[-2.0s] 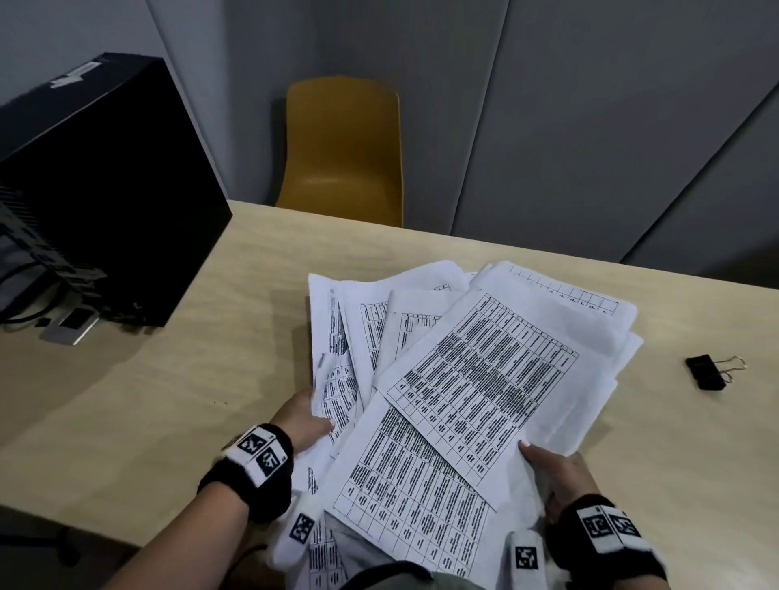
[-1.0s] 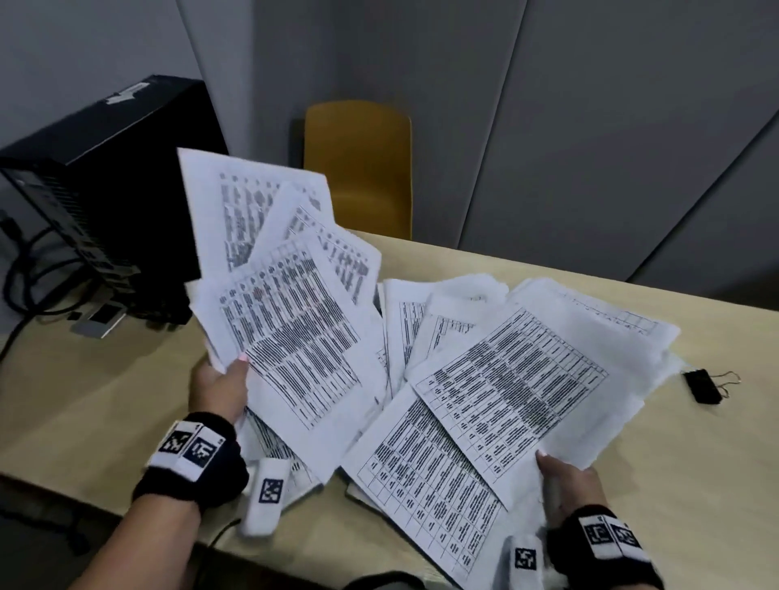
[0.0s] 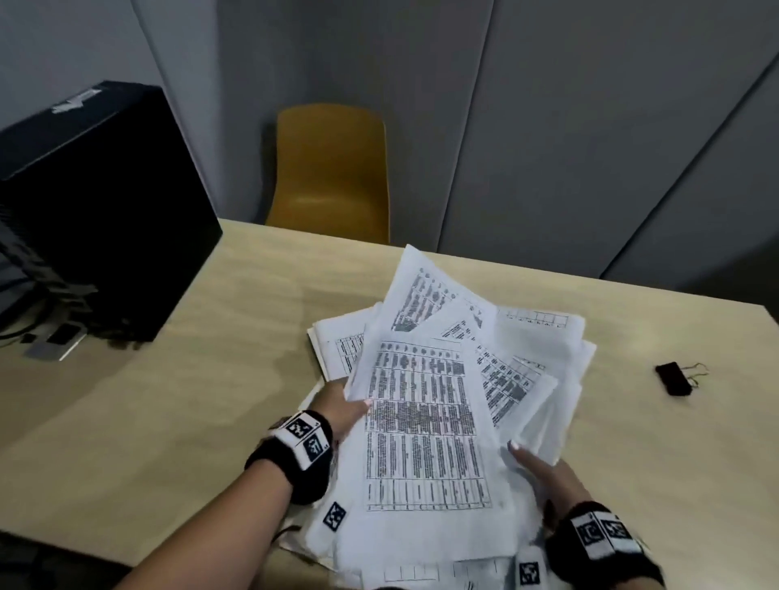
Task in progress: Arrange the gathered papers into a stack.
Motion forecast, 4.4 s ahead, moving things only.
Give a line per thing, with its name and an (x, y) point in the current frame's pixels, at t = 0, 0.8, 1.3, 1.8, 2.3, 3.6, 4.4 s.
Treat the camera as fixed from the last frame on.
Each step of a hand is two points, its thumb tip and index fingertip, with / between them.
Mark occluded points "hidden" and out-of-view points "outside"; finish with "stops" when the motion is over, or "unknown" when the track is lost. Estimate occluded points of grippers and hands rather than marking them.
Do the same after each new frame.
stack of printed white papers: (441, 420) (464, 410) (435, 425) (395, 432) (333, 401) (369, 420) (387, 431)
left hand: (371, 399)/(358, 389) (343, 428)/(349, 416) (378, 440)/(359, 432) (347, 460)/(340, 449) (281, 444)/(281, 422) (302, 450)/(305, 434) (336, 456)/(336, 443)
right hand: (496, 445)/(503, 445) (518, 472)/(516, 463) (503, 473)/(506, 459) (473, 481)/(473, 460) (481, 406)/(484, 390) (484, 434)/(491, 443) (446, 492)/(444, 476)

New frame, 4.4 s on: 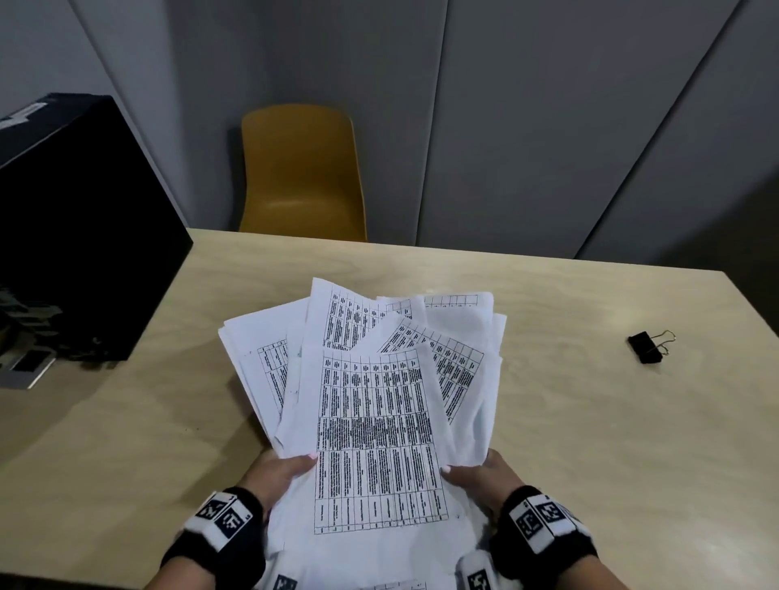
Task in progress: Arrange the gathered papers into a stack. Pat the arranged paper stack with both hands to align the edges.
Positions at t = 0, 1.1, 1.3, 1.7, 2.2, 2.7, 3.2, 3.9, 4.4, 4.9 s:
stack of printed white papers: (374, 426) (414, 235) (414, 268) (419, 274) (427, 288) (426, 288) (432, 292) (433, 314) (435, 268) (432, 272)
left hand: (325, 455)/(324, 443) (340, 359)/(334, 339) (350, 363)/(344, 362) (349, 370)/(349, 351) (338, 376)/(348, 348) (320, 374)/(326, 348) (350, 376)/(346, 366) (358, 364)/(348, 327) (359, 352)/(347, 370) (350, 345)/(347, 339)
right hand: (435, 478)/(434, 463) (487, 376)/(494, 354) (479, 385)/(485, 363) (477, 377)/(499, 350) (495, 376)/(506, 364) (501, 387)/(512, 392) (492, 387)/(494, 389) (485, 359)/(492, 341) (469, 363)/(484, 348) (473, 356)/(484, 350)

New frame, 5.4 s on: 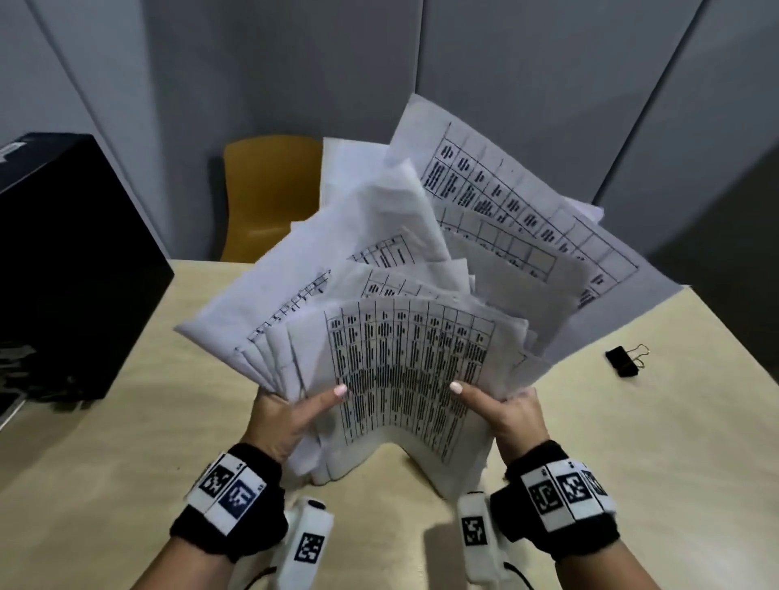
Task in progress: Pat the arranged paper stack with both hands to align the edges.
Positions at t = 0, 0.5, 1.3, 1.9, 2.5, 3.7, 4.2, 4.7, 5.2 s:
stack of printed white papers: (411, 304) (413, 309) (413, 314) (411, 303) (405, 314) (409, 319) (407, 319) (406, 327) (410, 330)
left hand: (349, 394)/(336, 358) (342, 387)/(325, 365) (335, 381)/(326, 356) (335, 360)/(332, 366) (337, 358)/(332, 354) (339, 367)/(316, 321) (352, 366)/(308, 308) (350, 373)/(310, 312) (339, 355)/(312, 310)
right hand: (447, 394)/(463, 356) (459, 392)/(479, 355) (473, 384)/(485, 346) (464, 367)/(474, 343) (451, 367)/(455, 355) (463, 366)/(498, 327) (454, 361)/(485, 319) (456, 356)/(491, 318) (471, 347)/(510, 312)

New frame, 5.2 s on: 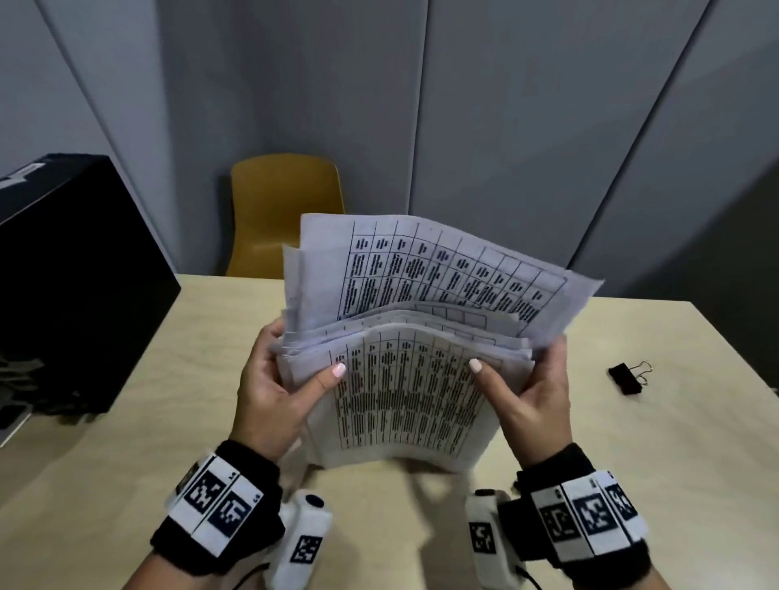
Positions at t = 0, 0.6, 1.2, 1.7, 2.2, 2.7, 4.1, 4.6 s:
stack of printed white papers: (411, 347) (403, 368) (398, 382) (409, 370) (405, 383) stops
left hand: (342, 371)/(316, 327) (347, 373)/(315, 322) (344, 371)/(329, 341) (348, 363)/(342, 341) (348, 358)/(313, 284) (327, 365)/(307, 308) (353, 390)/(335, 347) (345, 369)/(345, 357)
right hand: (472, 364)/(509, 330) (470, 326)/(476, 278) (452, 377)/(469, 321) (459, 383)/(456, 370) (471, 367)/(537, 297) (479, 369)/(497, 319) (451, 392)/(465, 361) (452, 390)/(459, 367)

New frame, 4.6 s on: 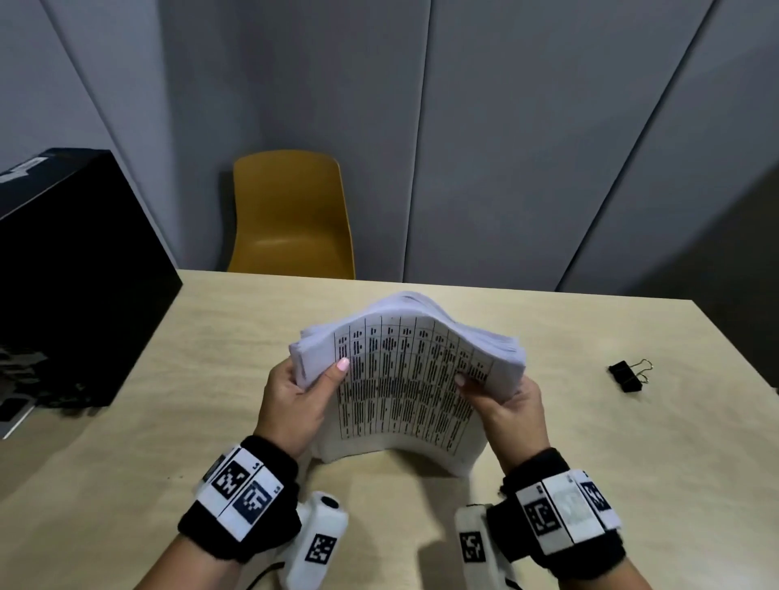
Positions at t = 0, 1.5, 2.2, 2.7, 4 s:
stack of printed white papers: (404, 380) (409, 391) (403, 401) (402, 381) (402, 375)
left hand: (346, 364)/(345, 351) (308, 312)/(312, 342) (339, 361)/(340, 361) (353, 364)/(361, 360) (345, 382)/(333, 350)
right hand: (452, 386)/(460, 363) (517, 330)/(504, 336) (457, 379)/(456, 365) (450, 384)/(453, 385) (443, 398)/(467, 351)

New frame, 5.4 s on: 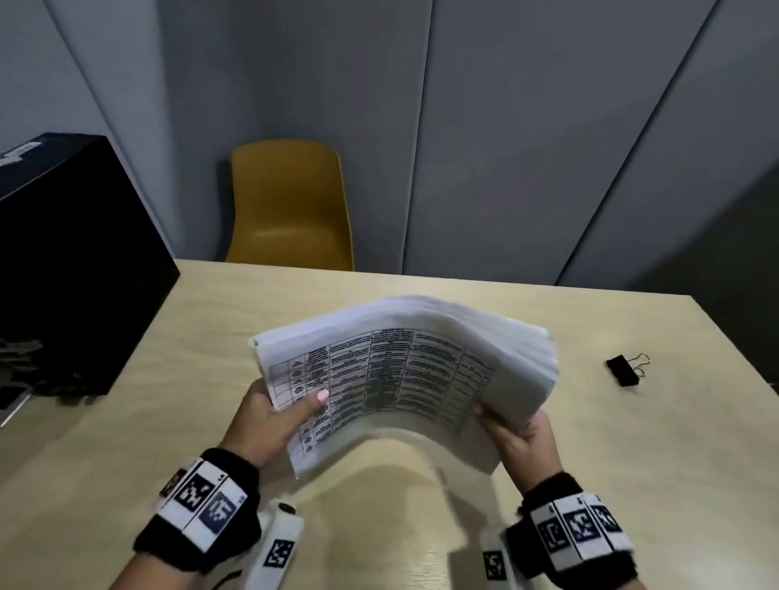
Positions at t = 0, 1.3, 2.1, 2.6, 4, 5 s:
stack of printed white papers: (402, 371) (394, 392) stops
left hand: (333, 393)/(324, 377) (286, 334)/(299, 343) (284, 331)/(301, 355) (288, 334)/(292, 361) (279, 331)/(298, 358) (322, 399)/(324, 395)
right hand: (468, 405)/(470, 405) (510, 354)/(500, 378) (506, 368)/(497, 375) (501, 362)/(495, 369) (475, 392)/(506, 350) (463, 418)/(469, 388)

